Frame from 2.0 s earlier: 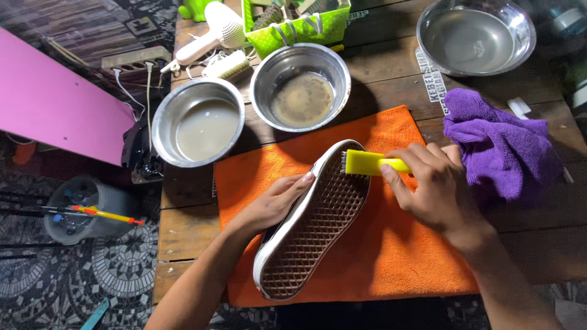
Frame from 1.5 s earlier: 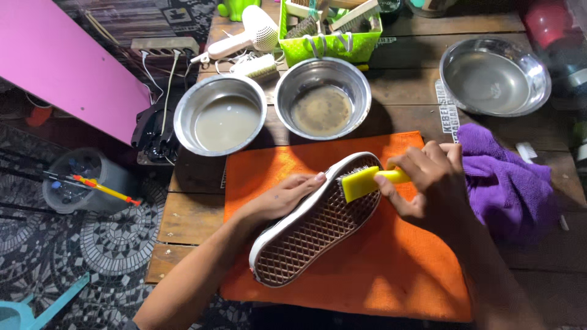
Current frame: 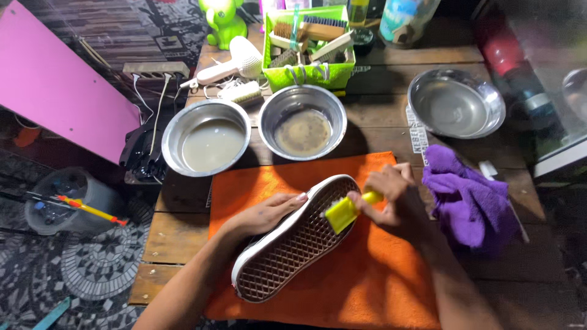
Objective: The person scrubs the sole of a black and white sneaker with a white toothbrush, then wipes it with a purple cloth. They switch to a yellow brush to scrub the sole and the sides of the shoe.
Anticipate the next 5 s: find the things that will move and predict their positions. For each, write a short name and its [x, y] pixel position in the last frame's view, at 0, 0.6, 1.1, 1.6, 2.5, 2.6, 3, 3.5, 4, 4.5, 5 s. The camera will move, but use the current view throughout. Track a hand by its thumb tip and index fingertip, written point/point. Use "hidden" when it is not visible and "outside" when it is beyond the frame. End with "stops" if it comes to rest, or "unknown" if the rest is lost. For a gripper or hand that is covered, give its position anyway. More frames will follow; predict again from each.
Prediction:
black and white sneaker: [295, 239] [296, 241] [297, 240] [294, 242] [298, 239] [298, 239] [299, 238] [293, 231] [293, 230] [288, 233] [288, 230]
yellow scrub brush: [356, 205] [360, 219] [377, 197] [341, 217] [371, 181] [365, 183] [376, 180] [384, 181] [328, 224] [315, 217] [319, 208]
left hand: [292, 200]/[305, 204] [294, 200]/[305, 207] [296, 195]/[306, 209] [298, 194]/[306, 210] [294, 197]/[304, 205] [294, 194]/[304, 203] [299, 196]/[306, 205] [295, 198]/[303, 193] [302, 190]/[311, 198] [292, 196]/[307, 191] [296, 190]/[310, 194]
right hand: [360, 201]/[372, 192] [359, 208]/[374, 204] [370, 195]/[387, 194] [345, 208]/[361, 203] [365, 172]/[387, 179] [363, 177]/[378, 184] [371, 169]/[388, 182] [383, 167]/[401, 181] [325, 203]/[345, 211] [322, 191]/[335, 202] [317, 190]/[329, 197]

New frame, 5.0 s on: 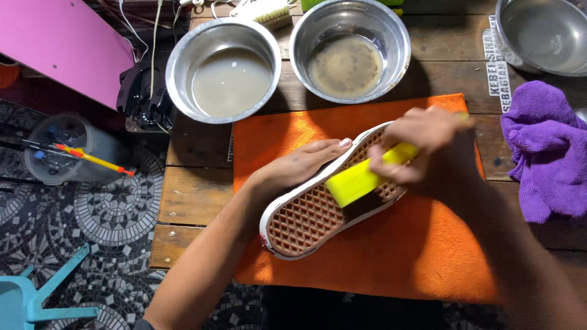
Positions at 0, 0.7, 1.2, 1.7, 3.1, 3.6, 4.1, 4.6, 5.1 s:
black and white sneaker: [330, 192] [335, 197] [335, 198] [330, 204] [338, 199] [339, 198] [354, 197] stops
yellow scrub brush: [376, 169] [423, 144] [420, 136] [387, 175] [420, 146] [413, 145] [422, 139] [442, 137] [453, 136]
left hand: [346, 145]/[356, 150] [348, 146]/[361, 158] [348, 146]/[359, 162] [352, 150]/[359, 167] [355, 150]/[358, 166] [349, 150]/[351, 148] [279, 252]/[268, 156] [318, 249]/[285, 194] [322, 251]/[281, 196]
right hand: [376, 146]/[391, 154] [421, 123]/[444, 134] [409, 117]/[437, 124] [376, 154]/[402, 156] [418, 134]/[438, 135] [414, 128]/[434, 136] [421, 123]/[442, 130] [444, 121]/[463, 127] [450, 122]/[471, 128]

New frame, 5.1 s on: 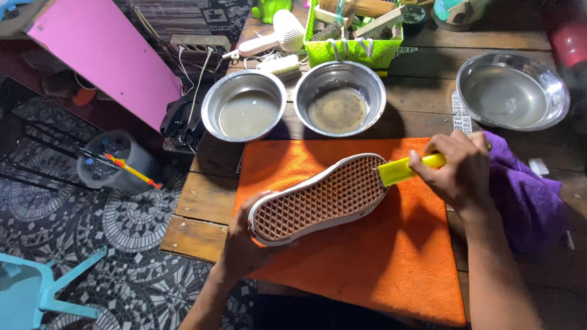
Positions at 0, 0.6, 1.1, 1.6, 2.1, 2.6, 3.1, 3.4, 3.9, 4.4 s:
black and white sneaker: [317, 200] [315, 206] [315, 211] [311, 208] [312, 209] [315, 212] [317, 208] stops
yellow scrub brush: [412, 167] [369, 187] [358, 199] [341, 205] [311, 223] [338, 222] [324, 242] [325, 246] [310, 246] [312, 255]
left hand: [293, 246]/[266, 196] [298, 255]/[271, 202] [300, 255]/[269, 205] [296, 260]/[271, 204] [294, 259]/[272, 207] [292, 258]/[275, 212] [286, 258]/[275, 216] [271, 251]/[276, 219] [279, 269]/[276, 217] [278, 264]/[276, 218]
right hand: [409, 155]/[426, 161] [373, 171]/[390, 179] [365, 177]/[375, 184] [346, 196]/[358, 193] [313, 208]/[325, 218] [345, 213]/[352, 217] [331, 223]/[345, 238] [333, 228]/[344, 247] [317, 224]/[329, 247] [314, 230]/[328, 249]

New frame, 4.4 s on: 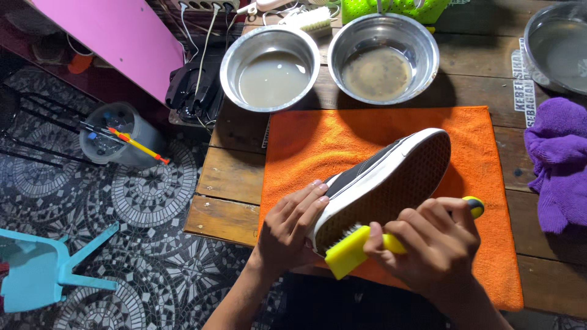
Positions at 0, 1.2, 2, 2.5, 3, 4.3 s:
black and white sneaker: [381, 188] [383, 191] [379, 190] [383, 194] [393, 194] [401, 199]
yellow scrub brush: [374, 244] [402, 218] [416, 197] [482, 141] [502, 140] [499, 141]
left hand: [330, 253]/[324, 200] [331, 241]/[325, 202] [336, 230]/[324, 196] [340, 239]/[326, 197] [344, 239]/[338, 198] [374, 201]/[374, 171]
right hand: [376, 216]/[393, 238] [409, 199]/[428, 210] [426, 172]/[445, 188] [481, 120]/[503, 136] [512, 119]/[521, 136] [505, 123]/[510, 139]

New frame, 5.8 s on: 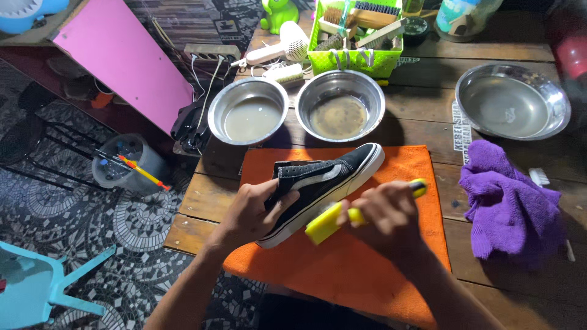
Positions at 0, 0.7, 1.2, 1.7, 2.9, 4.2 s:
yellow scrub brush: [346, 216] [385, 182] [426, 194] [370, 198] [350, 206] [402, 168]
left hand: [296, 193]/[285, 203] [296, 201]/[282, 196] [289, 199]/[293, 173] [310, 194]/[308, 185] [307, 189]/[304, 189] [299, 190]/[301, 190]
right hand: [345, 200]/[359, 211] [390, 178]/[401, 178] [436, 181]/[443, 194] [370, 188]/[381, 196] [358, 191]/[368, 200] [402, 158]/[419, 170]

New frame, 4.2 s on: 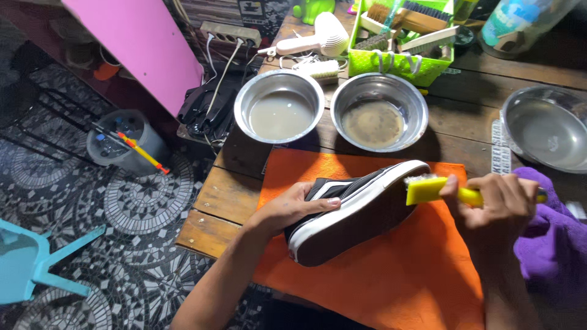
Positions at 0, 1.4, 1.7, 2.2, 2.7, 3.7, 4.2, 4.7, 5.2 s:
black and white sneaker: [356, 211] [356, 208] [356, 207] [358, 207] [357, 208] [354, 207] [352, 207] [362, 209] [368, 211]
yellow scrub brush: [447, 191] [454, 193] [413, 214] [439, 204] [433, 213] [456, 188] [441, 190] [439, 190] [386, 236]
left hand: [339, 204]/[338, 202] [336, 198]/[328, 204] [337, 197]/[330, 205] [336, 194]/[335, 203] [337, 195]/[334, 205] [333, 194]/[326, 203] [313, 177]/[312, 184] [334, 255]/[319, 200] [350, 261]/[331, 205]
right hand: [448, 180]/[465, 194] [452, 181]/[472, 195] [411, 207]/[431, 209] [433, 203]/[451, 198] [430, 213]/[448, 210] [449, 190]/[464, 190] [436, 187]/[453, 190] [439, 187]/[455, 191] [383, 216]/[404, 226]

